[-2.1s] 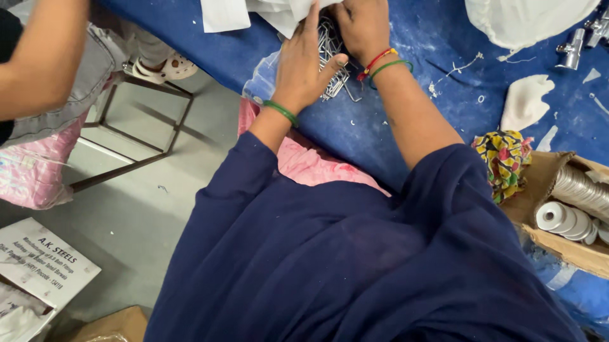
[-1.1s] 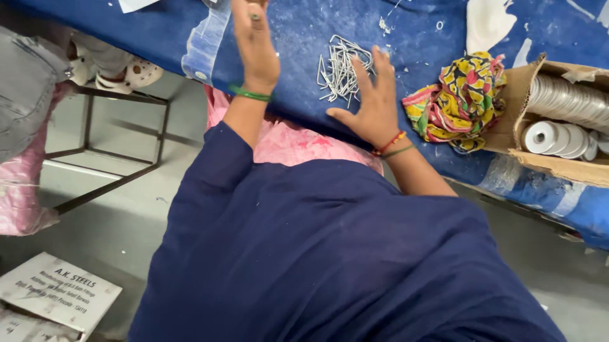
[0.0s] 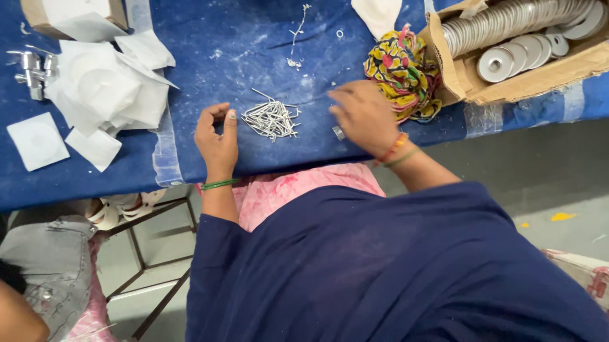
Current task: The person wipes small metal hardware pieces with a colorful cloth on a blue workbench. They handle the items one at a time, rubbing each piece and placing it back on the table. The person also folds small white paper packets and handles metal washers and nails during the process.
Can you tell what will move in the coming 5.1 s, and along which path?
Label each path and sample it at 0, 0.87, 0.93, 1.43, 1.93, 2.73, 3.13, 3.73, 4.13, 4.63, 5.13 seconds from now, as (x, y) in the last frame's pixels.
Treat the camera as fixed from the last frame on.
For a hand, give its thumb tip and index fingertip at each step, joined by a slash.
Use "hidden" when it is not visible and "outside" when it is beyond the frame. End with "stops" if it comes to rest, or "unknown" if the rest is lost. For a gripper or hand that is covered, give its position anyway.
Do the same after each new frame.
yellow patterned cloth: (404, 72) (345, 65) (348, 63) (351, 34) (371, 12) (325, 104) (318, 97) (335, 74) (318, 76) (333, 74) (330, 77)
white fabric glove: (378, 14) (378, 14) (378, 14) outside outside stops
chrome angle valve: hidden hidden hidden hidden hidden (310, 118) (323, 108) (271, 83) (285, 89) (301, 96) (272, 88)
left hand: (231, 111)/(226, 106) (235, 104)/(231, 101) (235, 102)/(231, 99) (237, 99)/(233, 100) (237, 104)/(235, 104) (304, 90)/(337, 118) (332, 119)/(341, 109) (255, 64)/(285, 63) (298, 68)/(312, 50) (266, 74)/(290, 57) (242, 80)/(265, 56)
right hand: (332, 111)/(333, 92) (320, 40)/(329, 36) (316, 56)/(323, 48) outside outside (307, 110)/(309, 105) (336, 40)/(328, 47) (406, 12)/outside (299, 71)/(297, 32) (293, 57)/(280, 61) (276, 98)/(274, 56)

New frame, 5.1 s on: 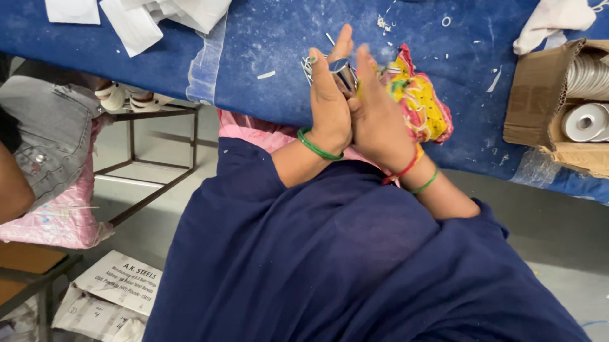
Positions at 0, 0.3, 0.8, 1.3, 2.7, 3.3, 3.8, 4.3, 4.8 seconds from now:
yellow patterned cloth: (419, 103) (417, 110) (402, 109) (394, 97) (433, 102) (447, 101) (408, 95) (409, 95) (404, 96)
chrome angle valve: (344, 78) (351, 95) (349, 87) (377, 109) hidden (374, 124) (338, 81) (336, 87) (335, 92)
left hand: (318, 59)/(352, 38) (320, 61)/(361, 43) (327, 58)/(367, 54) (383, 126)/(379, 96) (378, 130)/(390, 98) (386, 143)/(388, 129) (302, 61)/(341, 36) (330, 84)/(366, 80) (304, 79)/(342, 60)
right hand: (347, 97)/(366, 49) (364, 78)/(360, 46) (345, 108)/(350, 66) (391, 92)/(396, 68) (346, 125)/(340, 100) (391, 57)/(383, 33) (421, 80)/(423, 77) (348, 98)/(346, 94) (335, 111)/(344, 106)

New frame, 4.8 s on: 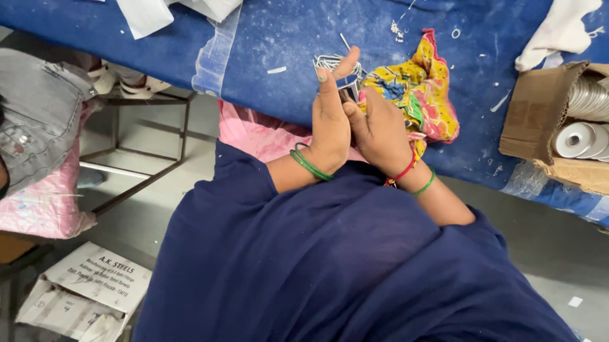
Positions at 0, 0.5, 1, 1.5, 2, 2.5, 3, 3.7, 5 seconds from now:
yellow patterned cloth: (419, 97) (411, 101) (401, 109) (402, 106) (423, 108) (428, 111) (433, 115) (405, 112) (385, 126)
chrome angle valve: (348, 89) (337, 91) (336, 88) (381, 110) hidden hidden hidden (266, 71) hidden
left hand: (321, 73)/(357, 59) (300, 73)/(352, 69) (303, 54)/(355, 81) (372, 123)/(387, 90) (392, 137)/(402, 119) (392, 146)/(400, 125) (398, 143)/(402, 130) (210, 50)/(273, 66) unknown
right hand: (349, 107)/(355, 104) (350, 110)/(350, 109) (353, 108)/(344, 130) (410, 97)/(399, 82) (364, 130)/(346, 119) (362, 142)/(342, 135) (365, 135)/(345, 129) (415, 56)/(405, 48) (399, 64)/(388, 53)

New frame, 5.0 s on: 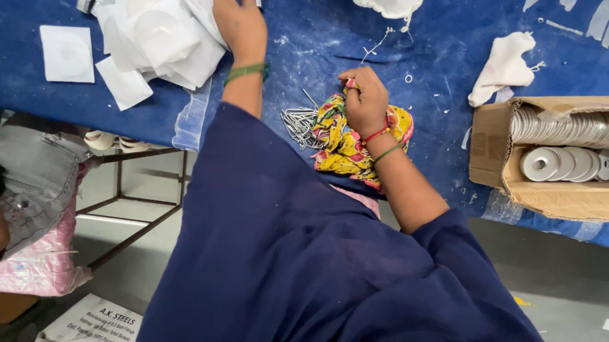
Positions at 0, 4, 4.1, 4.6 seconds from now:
yellow patterned cloth: (354, 143) (382, 128) stops

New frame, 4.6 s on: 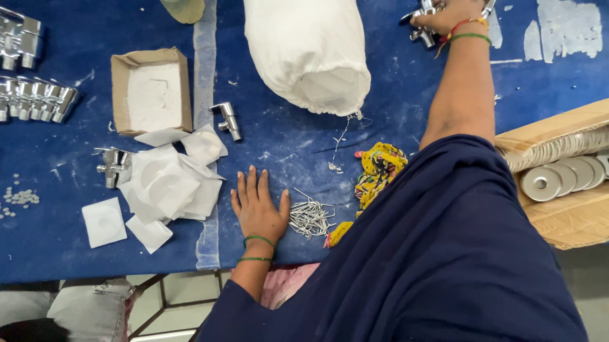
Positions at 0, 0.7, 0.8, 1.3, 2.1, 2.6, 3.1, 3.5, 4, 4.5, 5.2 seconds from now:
yellow patterned cloth: (376, 179) (376, 179) (376, 179) (376, 179) (377, 176) (379, 169) (384, 189) (391, 176) (392, 177) (388, 183) (385, 182)
chrome angle valve: hidden hidden hidden (364, 119) (367, 92) (367, 116) (345, 194) (349, 188) (353, 181) (345, 214) (345, 211)
bunch of chrome angle valves: (442, 21) (391, 112) (387, 127) (382, 180) stops
left hand: (286, 192)/(263, 171) (282, 193)/(260, 173) (281, 193)/(259, 173) (280, 192)/(257, 172) (280, 189)/(259, 168) (279, 187)/(268, 173) (328, 165)/(350, 168) (330, 177)/(344, 166) (337, 182)/(362, 191) (320, 199)/(342, 173) (319, 192)/(338, 168)
right hand: (413, 22)/(437, 7) (368, 88)/(389, 65) (365, 101)/(384, 78) (374, 147)/(386, 129) (358, 109)/(374, 101) (355, 124)/(374, 108) (369, 197)/(374, 175) (342, 210)/(333, 184) (356, 187)/(352, 180) (348, 195)/(346, 209) (341, 193)/(344, 208)

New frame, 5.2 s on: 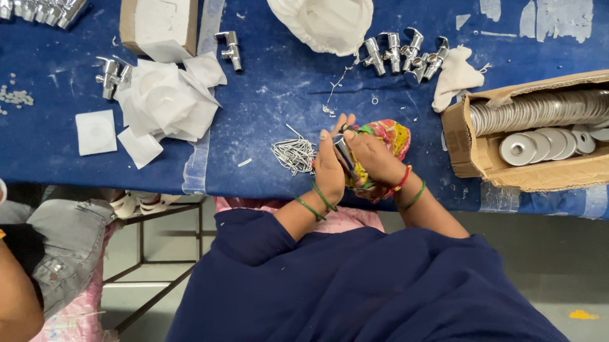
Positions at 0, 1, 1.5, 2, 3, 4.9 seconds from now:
yellow patterned cloth: (381, 152) (365, 164) (362, 159) (357, 143) (347, 142) (405, 121)
chrome angle valve: (344, 155) (350, 148) hidden hidden (365, 187) hidden
left hand: (322, 131)/(343, 115) (334, 126)/(353, 127) (373, 160)/(370, 146) (385, 186)/(387, 160) (371, 200)/(370, 191) (227, 48)/(212, 52)
right hand: (344, 135)/(343, 155) (354, 152)/(347, 129) (365, 139)/(362, 126) (337, 175)/(320, 162) (366, 131)/(362, 103) (341, 120)/(346, 109)

